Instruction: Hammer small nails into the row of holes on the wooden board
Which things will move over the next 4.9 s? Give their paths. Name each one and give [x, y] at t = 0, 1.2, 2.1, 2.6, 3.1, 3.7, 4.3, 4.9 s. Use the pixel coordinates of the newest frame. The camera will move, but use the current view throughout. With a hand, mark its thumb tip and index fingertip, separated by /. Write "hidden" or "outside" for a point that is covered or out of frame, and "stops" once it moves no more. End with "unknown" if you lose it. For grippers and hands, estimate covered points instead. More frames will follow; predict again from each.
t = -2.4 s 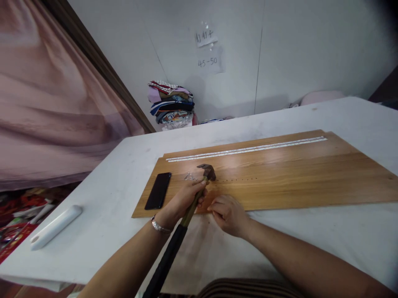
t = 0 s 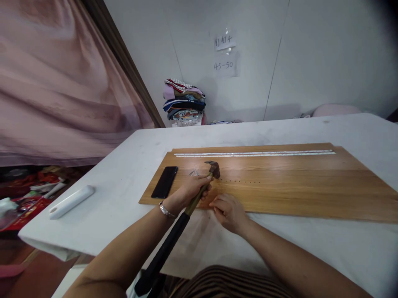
claw hammer with yellow and black handle: [186, 214] [187, 214] [186, 214] [187, 214] [187, 214] [187, 215] [187, 215] [195, 200]
left hand: [214, 176]/[213, 182] [214, 178]/[214, 181] [213, 177]/[213, 182] [214, 177]/[213, 183] [213, 177]/[214, 182] [214, 177]/[213, 184] [213, 177]/[213, 183] [209, 160]/[213, 165]
right hand: [216, 207]/[210, 208] [216, 207]/[210, 208] [216, 207]/[209, 208] [216, 207]/[210, 208] [216, 207]/[210, 208] [216, 207]/[210, 208] [216, 206]/[210, 208] [220, 196]/[213, 193]

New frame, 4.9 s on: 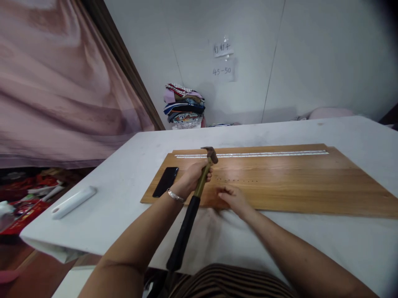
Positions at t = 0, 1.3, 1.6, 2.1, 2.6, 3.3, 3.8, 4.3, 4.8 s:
claw hammer with yellow and black handle: [196, 198] [259, 196] [261, 199] [256, 205] [247, 211] [249, 213] [246, 212] [249, 214] [250, 214]
left hand: [209, 160]/[213, 164] [231, 163]/[236, 166] [214, 178]/[217, 184] [208, 179]/[209, 185] [211, 184]/[212, 186] [211, 185]/[212, 187] [211, 185]/[212, 186] [207, 183]/[209, 184] [199, 179]/[200, 180]
right hand: [219, 195]/[213, 191] [238, 176]/[233, 171] [238, 180]/[230, 176] [234, 184]/[229, 174] [228, 186]/[226, 185] [228, 191]/[224, 180] [226, 189]/[221, 178] [227, 191]/[224, 182] [229, 191]/[226, 181]

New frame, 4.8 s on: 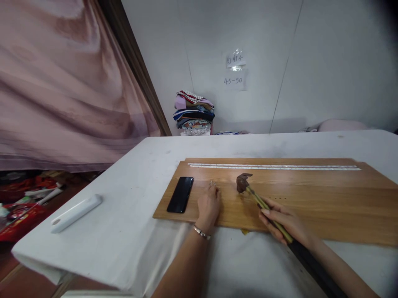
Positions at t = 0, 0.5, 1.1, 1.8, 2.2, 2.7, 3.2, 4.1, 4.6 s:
left hand: [217, 192]/[219, 193] [217, 192]/[217, 193] [215, 192]/[214, 193] [215, 193]/[215, 194] [223, 195]/[224, 197] [231, 200]/[230, 204] [231, 200]/[230, 203] [229, 200]/[230, 203] [210, 191]/[210, 193]

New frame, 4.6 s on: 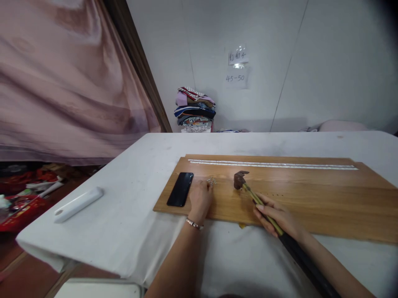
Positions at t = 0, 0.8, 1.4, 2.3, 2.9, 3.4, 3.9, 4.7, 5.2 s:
left hand: [209, 186]/[209, 188] [225, 192]/[225, 196] stops

